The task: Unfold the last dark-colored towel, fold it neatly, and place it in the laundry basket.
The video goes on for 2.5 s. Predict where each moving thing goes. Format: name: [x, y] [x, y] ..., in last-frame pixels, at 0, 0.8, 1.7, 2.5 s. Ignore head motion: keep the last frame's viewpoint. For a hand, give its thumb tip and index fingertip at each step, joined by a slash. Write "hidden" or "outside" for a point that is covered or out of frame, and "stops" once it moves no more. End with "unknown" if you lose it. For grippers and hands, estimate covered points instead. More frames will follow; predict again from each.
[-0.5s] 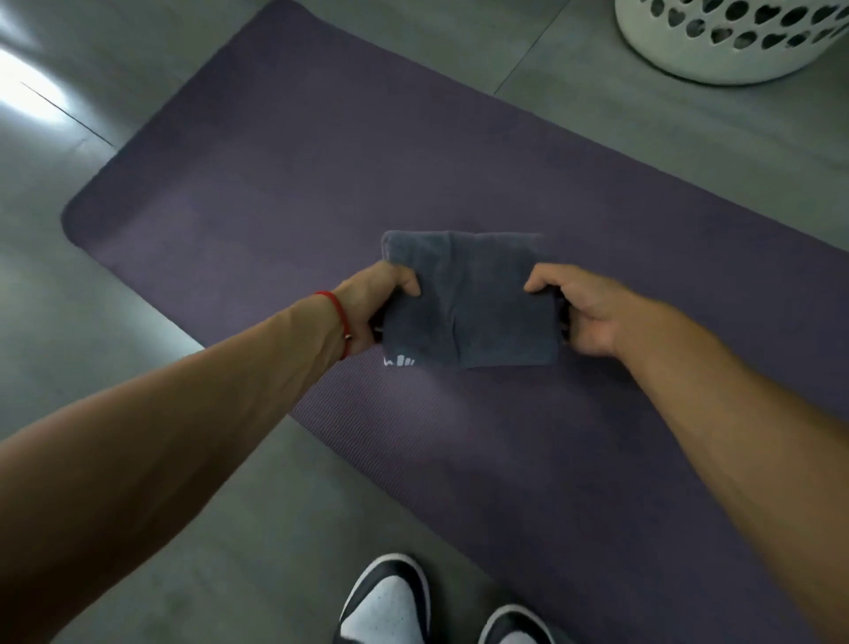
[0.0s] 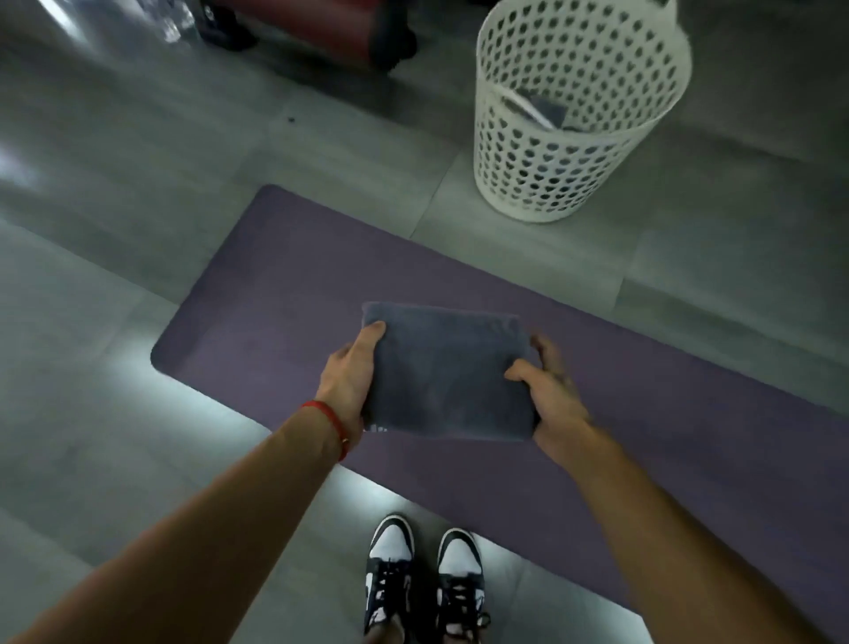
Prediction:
folded dark gray towel: [448, 372] outside [608, 86] [569, 143]
left hand: [384, 318]/[387, 345] outside [573, 103]/[583, 107] [575, 164]/[560, 142]
right hand: [505, 367]/[521, 336] outside [629, 55]/[625, 58] [600, 143]/[569, 121]

